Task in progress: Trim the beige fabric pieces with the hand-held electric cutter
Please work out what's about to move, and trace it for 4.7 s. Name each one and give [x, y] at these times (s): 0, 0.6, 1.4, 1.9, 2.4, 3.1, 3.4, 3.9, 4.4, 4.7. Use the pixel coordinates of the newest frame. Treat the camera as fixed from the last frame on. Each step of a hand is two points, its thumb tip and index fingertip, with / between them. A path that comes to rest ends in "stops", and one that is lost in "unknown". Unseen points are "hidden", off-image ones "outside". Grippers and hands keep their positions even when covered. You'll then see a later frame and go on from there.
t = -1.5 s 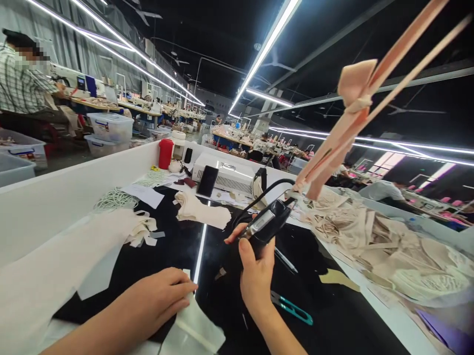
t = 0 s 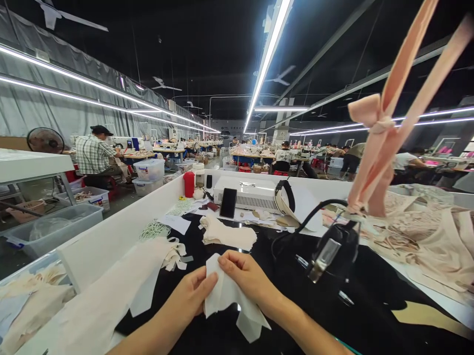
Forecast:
beige fabric piece: [231, 294] [228, 241] [229, 238] stops
beige fabric piece: [118, 291] [118, 291] [118, 291] [118, 291] [108, 299] [176, 337] [193, 333] [211, 344] outside outside
left hand: [220, 267]/[226, 281] [217, 224]/[214, 228] [215, 227]/[211, 225] [162, 241]/[159, 236] [167, 244]/[162, 245] [211, 275]/[200, 303] [219, 285]/[204, 297] [225, 290]/[228, 291] outside outside/[264, 347]
right hand: [216, 256]/[224, 274] [237, 238]/[241, 238] [245, 233]/[247, 229] [239, 249]/[236, 248] [223, 266]/[222, 265] [205, 302]/[201, 314] [206, 344]/[214, 351] outside [311, 352]/[318, 352] [315, 287]/[318, 243]

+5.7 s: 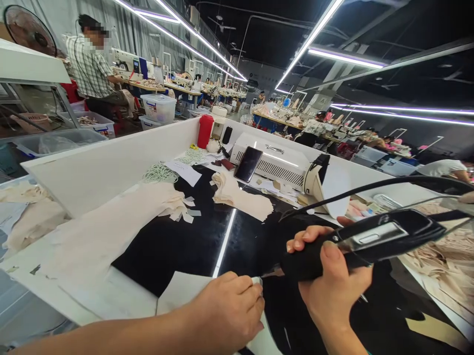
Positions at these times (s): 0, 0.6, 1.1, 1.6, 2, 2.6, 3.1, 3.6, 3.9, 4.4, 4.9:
beige fabric piece: [222, 311] [222, 310] [222, 311] [220, 311] [219, 312] [216, 313] [209, 312] [210, 312] [209, 311] [214, 311] [195, 282]
left hand: [266, 322]/[263, 308] [266, 320]/[259, 305] [267, 319]/[260, 304] [264, 319]/[256, 303] [262, 319]/[258, 303] [261, 316]/[256, 300] [256, 313]/[255, 298] [254, 313]/[255, 295] [259, 315]/[257, 296] [254, 306]/[255, 295] [243, 320]/[246, 305]
right hand: [318, 234]/[340, 221] [320, 238]/[337, 224] [320, 241]/[336, 224] [318, 239]/[333, 225] [320, 240]/[338, 226] [317, 240]/[333, 229] [310, 237]/[328, 228] [303, 239]/[318, 228] [300, 237]/[316, 228] [311, 237]/[326, 228] [355, 293]/[363, 269]

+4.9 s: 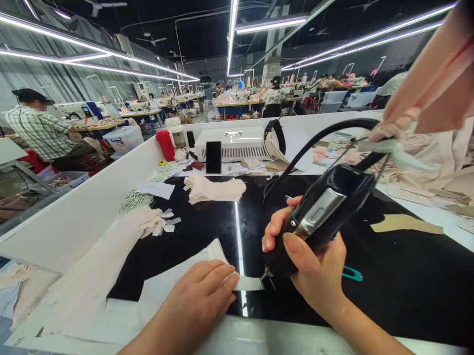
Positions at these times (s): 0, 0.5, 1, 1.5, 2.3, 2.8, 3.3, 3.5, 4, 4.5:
black hand-held electric cutter: [318, 219] [315, 218] [314, 218] [322, 223] [328, 222] [322, 229] [307, 210] [296, 210] [302, 210] [306, 215]
left hand: [234, 292]/[239, 279] [254, 306]/[252, 286] [257, 309]/[256, 288] [255, 308]/[254, 287] [237, 296]/[244, 283] [246, 300]/[245, 283] [251, 301]/[247, 282] stops
right hand: [279, 228]/[290, 208] [273, 227]/[288, 213] [270, 225]/[286, 211] [279, 231]/[291, 210] [282, 235]/[294, 213] [286, 236]/[297, 211] [268, 219]/[283, 199] [259, 219]/[274, 201] [262, 218]/[279, 199] [269, 221]/[285, 203]

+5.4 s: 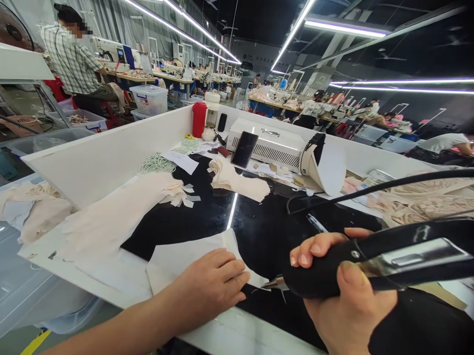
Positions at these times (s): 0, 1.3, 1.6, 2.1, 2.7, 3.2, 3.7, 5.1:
black hand-held electric cutter: [389, 262] [318, 211] [308, 206] [299, 203] [300, 204] [301, 212] [301, 217] [330, 224]
beige fabric piece: [201, 259] [213, 273] [208, 269] [205, 268] [204, 269] [203, 274] [203, 276] [213, 263]
left hand: [248, 290]/[248, 279] [231, 255]/[247, 242] [224, 262]/[241, 246] [221, 264]/[239, 249] [221, 265]/[237, 249] [219, 267]/[244, 247] [219, 266]/[248, 242] [201, 258]/[218, 264]
right hand: [338, 254]/[351, 233] [288, 208]/[300, 205] [278, 208]/[289, 202] [270, 207]/[283, 204] [270, 206]/[282, 203] [268, 213]/[281, 204] [264, 218]/[276, 206] [283, 221]/[300, 208]

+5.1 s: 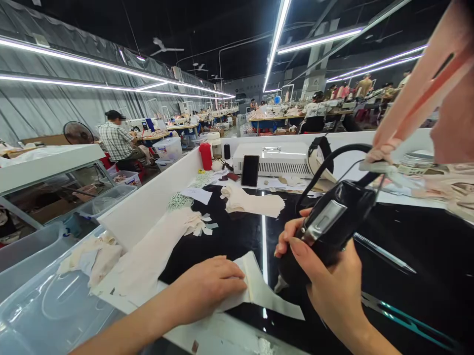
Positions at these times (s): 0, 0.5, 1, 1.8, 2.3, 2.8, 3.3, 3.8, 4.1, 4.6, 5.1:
black hand-held electric cutter: [330, 229] [344, 248] [364, 254] [304, 207] [295, 208] [305, 208] [302, 215] [317, 218] [310, 219] [305, 219] [313, 226]
left hand: [230, 286]/[248, 292] [248, 265]/[261, 267] [244, 269]/[257, 272] [248, 271]/[258, 274] [245, 271]/[257, 273] [247, 271]/[256, 275] [246, 272]/[256, 275] [254, 280]/[260, 284] [252, 286]/[259, 291] [249, 290]/[258, 294] [245, 291]/[258, 297]
right hand: [284, 233]/[302, 218] [299, 252]/[310, 232] [311, 259]/[321, 239] [272, 210]/[289, 201] [264, 213]/[279, 203] [268, 213]/[284, 204] [268, 217]/[283, 208] [279, 220]/[296, 209] [273, 222]/[290, 210] [270, 223]/[285, 212] [273, 228]/[290, 216]

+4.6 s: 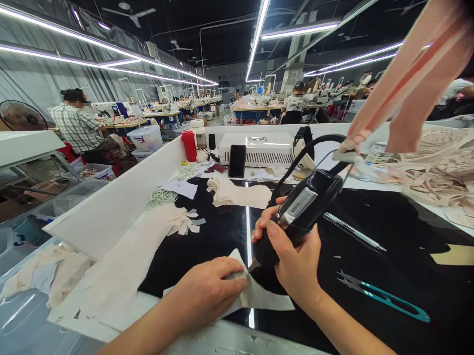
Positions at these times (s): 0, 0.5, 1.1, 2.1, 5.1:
black hand-held electric cutter: [300, 212] [307, 218] [364, 246] [330, 233] [364, 208]
beige fabric piece: [231, 293] [231, 293] [217, 284] [216, 286] [243, 194]
left hand: [240, 287]/[250, 288] [236, 289]/[249, 292] [259, 299]/[267, 299] [253, 307]/[266, 306] [228, 175]/[223, 172]
right hand: [263, 219]/[278, 205] [267, 223]/[283, 209] [319, 253]/[330, 231] [285, 239]/[302, 222] [261, 183]/[263, 184]

